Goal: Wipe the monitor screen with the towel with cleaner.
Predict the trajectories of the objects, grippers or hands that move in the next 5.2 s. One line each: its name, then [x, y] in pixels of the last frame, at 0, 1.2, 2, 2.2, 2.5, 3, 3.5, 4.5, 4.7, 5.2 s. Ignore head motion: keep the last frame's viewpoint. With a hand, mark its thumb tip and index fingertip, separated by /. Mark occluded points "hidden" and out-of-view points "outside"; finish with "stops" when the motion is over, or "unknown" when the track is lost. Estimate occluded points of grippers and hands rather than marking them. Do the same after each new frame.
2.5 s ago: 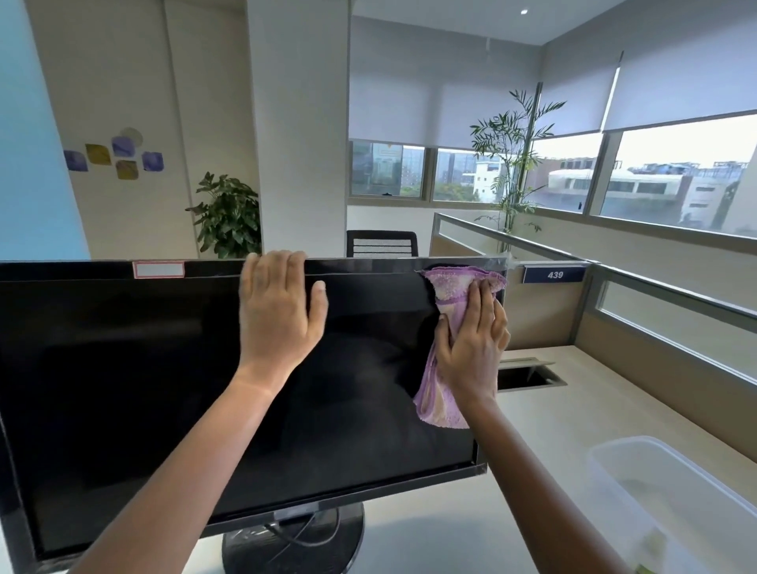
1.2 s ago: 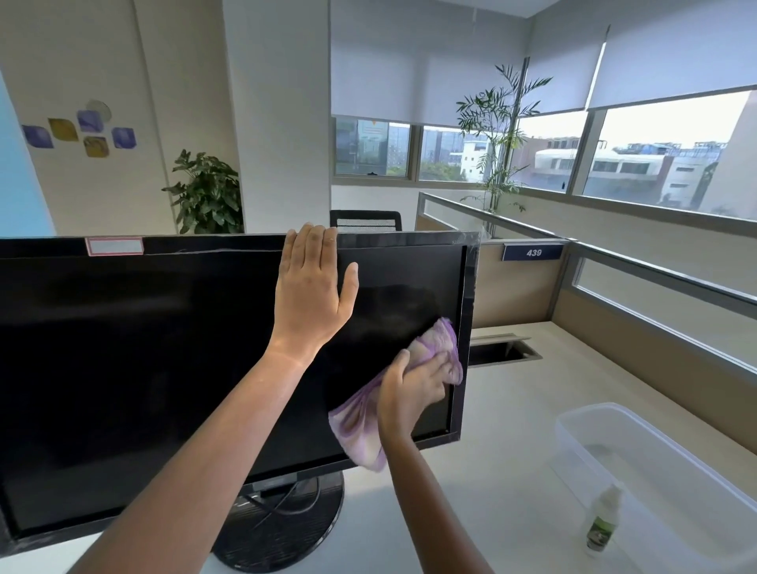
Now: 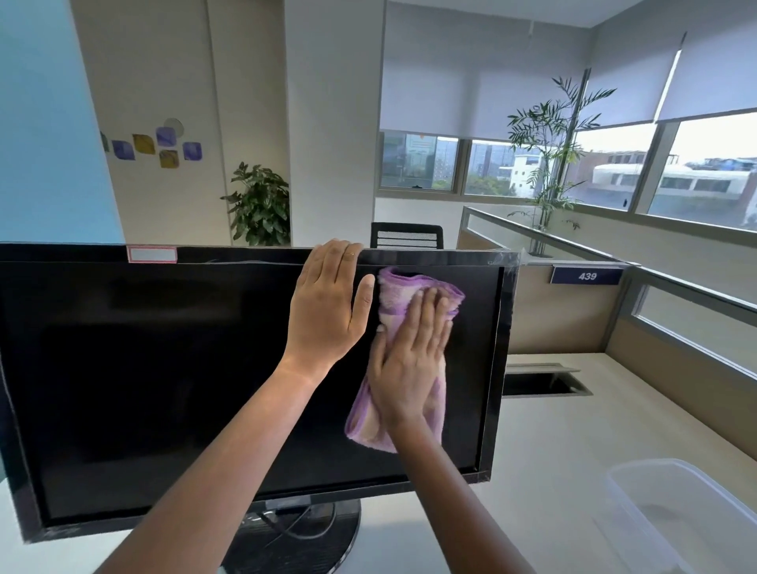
purple and cream patterned towel: [402, 359] [322, 347] [119, 368] [82, 370] [59, 368] [71, 402] [109, 485] [174, 392] [171, 391] [172, 508]
left hand: [369, 270]/[352, 251] [158, 272]/[172, 249] outside outside outside outside outside outside outside outside
right hand: [386, 323]/[424, 293] [316, 304]/[353, 276] [76, 327]/[108, 279] [35, 329]/[48, 277] [9, 326]/[13, 278] [20, 363]/[16, 327] [59, 463]/[40, 436] [162, 355]/[158, 320] [154, 358]/[167, 321] [162, 496]/[131, 457]

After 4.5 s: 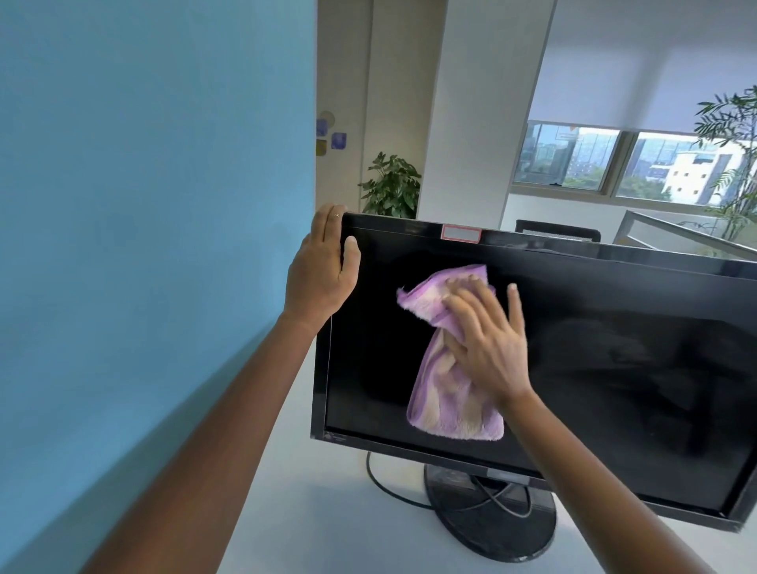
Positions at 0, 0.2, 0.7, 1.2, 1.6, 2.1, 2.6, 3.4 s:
purple and cream patterned towel: [455, 355] [451, 353] [416, 450] [534, 344] [501, 383] [480, 450] [660, 334] [506, 440]
left hand: [349, 235]/[341, 208] [351, 239]/[342, 212] [354, 239]/[339, 209] [443, 253]/[433, 213] [478, 254]/[462, 217] [471, 255]/[461, 219] [523, 259]/[509, 226] [526, 261]/[506, 232]
right hand: [444, 321]/[449, 291] [439, 323]/[452, 293] [403, 437]/[387, 399] [525, 311]/[550, 272] [485, 363]/[508, 316] [464, 432]/[452, 390] [665, 306]/[708, 283] [504, 430]/[493, 395]

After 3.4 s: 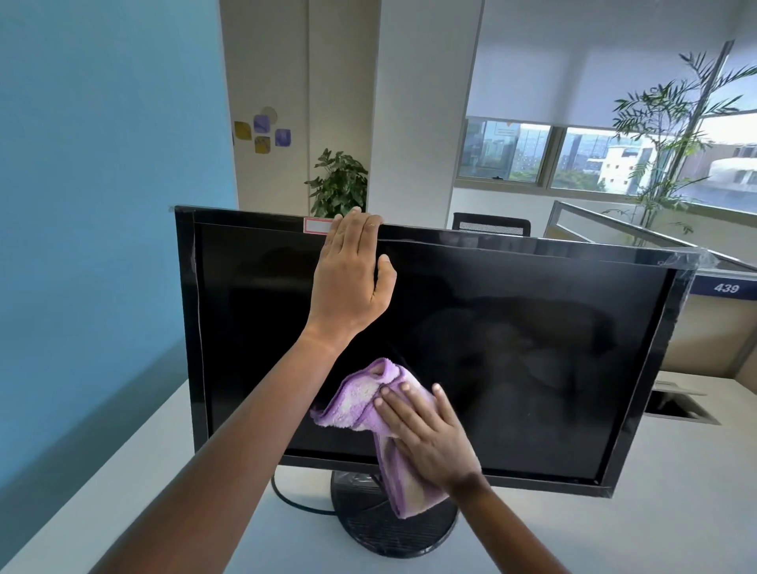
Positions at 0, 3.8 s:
purple and cream patterned towel: [394, 436] [490, 283]
left hand: [382, 251]/[373, 222] [461, 260]/[434, 230]
right hand: [395, 425]/[380, 390] [457, 269]/[517, 261]

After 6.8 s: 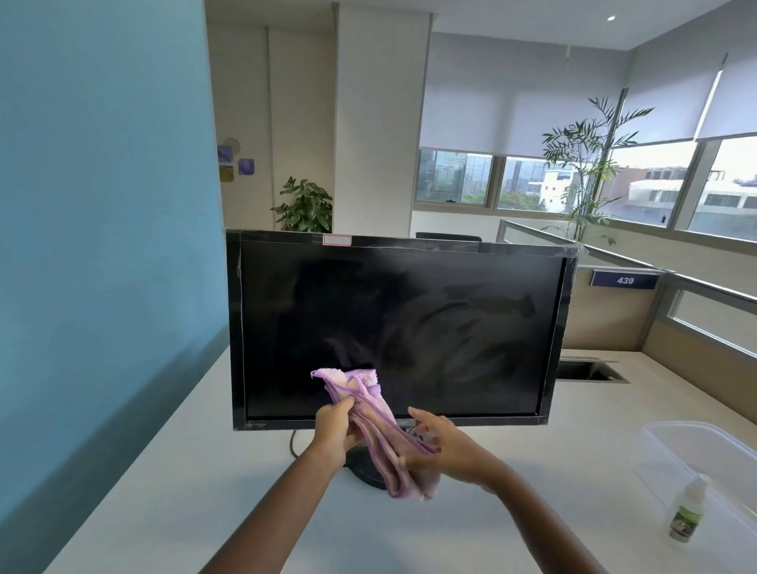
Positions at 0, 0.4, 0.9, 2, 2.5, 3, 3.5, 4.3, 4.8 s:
purple and cream patterned towel: hidden [408, 455] [399, 462] [381, 424] [402, 511] [395, 503] [393, 512] [380, 443] [387, 433]

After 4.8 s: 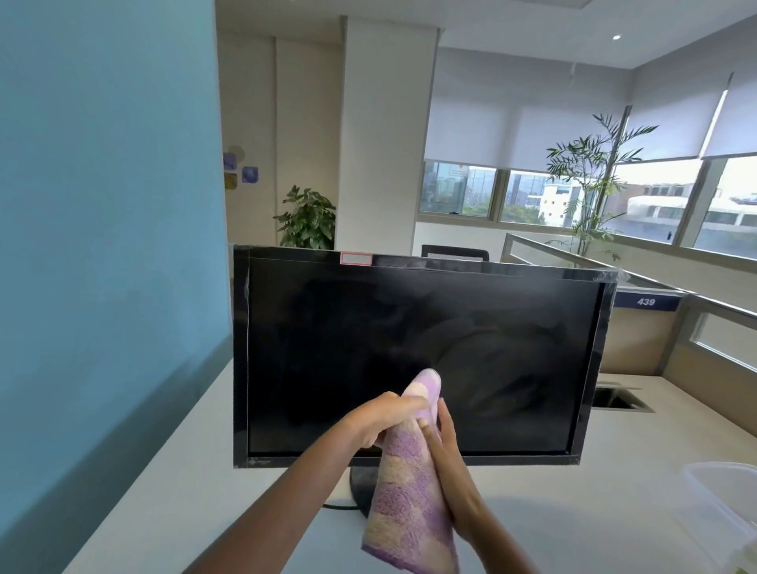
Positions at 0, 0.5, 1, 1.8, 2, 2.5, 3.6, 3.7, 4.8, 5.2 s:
purple and cream patterned towel: [409, 479] [458, 347] [489, 341] [526, 345] [546, 360] [391, 335] [503, 414] [523, 421] [409, 504] [420, 498]
left hand: [428, 404]/[418, 413] [344, 268]/[333, 247] [377, 261]/[377, 247] [418, 250]/[421, 255] [414, 249]/[417, 254] [276, 273]/[264, 240] [281, 399]/[237, 392] [284, 400]/[238, 394] [410, 442]/[397, 421] [416, 418]/[423, 442]
right hand: [414, 415]/[426, 390] [487, 318]/[514, 300] [486, 301]/[529, 300] [508, 331]/[529, 306] [545, 335]/[579, 329] [374, 315]/[415, 300] [481, 412]/[489, 397] [503, 417]/[517, 402] [381, 483]/[394, 439] [459, 442]/[466, 422]

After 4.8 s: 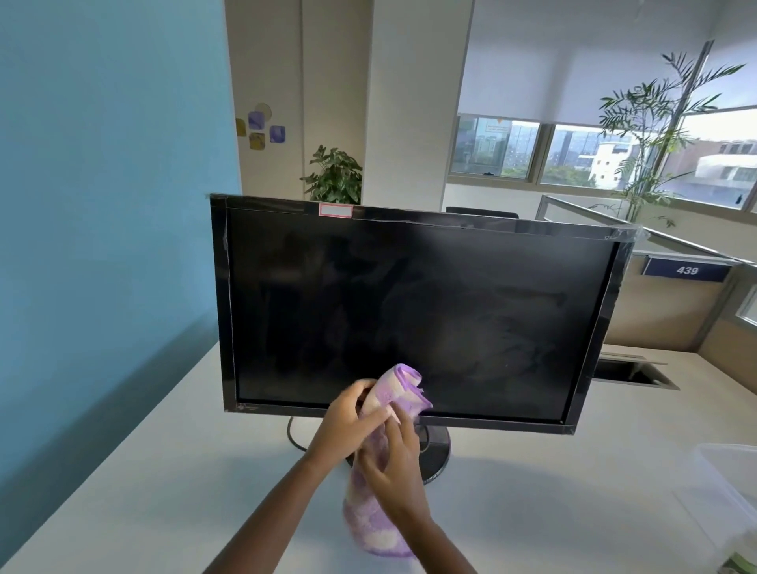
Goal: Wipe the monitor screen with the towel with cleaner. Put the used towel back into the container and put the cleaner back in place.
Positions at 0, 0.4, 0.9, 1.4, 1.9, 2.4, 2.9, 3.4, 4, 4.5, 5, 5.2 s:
purple and cream patterned towel: [384, 462] [395, 457] [446, 453] [509, 433] [688, 452] outside outside outside outside outside stops
small white cleaner spray bottle with green label: [740, 560] [740, 560] [740, 560] [740, 560] [740, 560] [740, 560] [740, 560] [740, 560] [740, 560] [740, 560] [751, 475] outside
left hand: [390, 402]/[381, 382] [396, 379]/[399, 403] [433, 360]/[450, 377] [493, 337]/[514, 351] [616, 352]/[625, 363] outside outside [724, 470]/[716, 471] [746, 464]/[738, 461] [696, 459]/[697, 449] [743, 514]/[740, 482] outside
right hand: [358, 439]/[376, 399] [441, 406]/[452, 387] [490, 363]/[484, 359] [527, 408]/[512, 406] [713, 457]/[697, 437] outside outside outside/[756, 500] outside/[739, 490] [751, 530]/[732, 503] outside outside

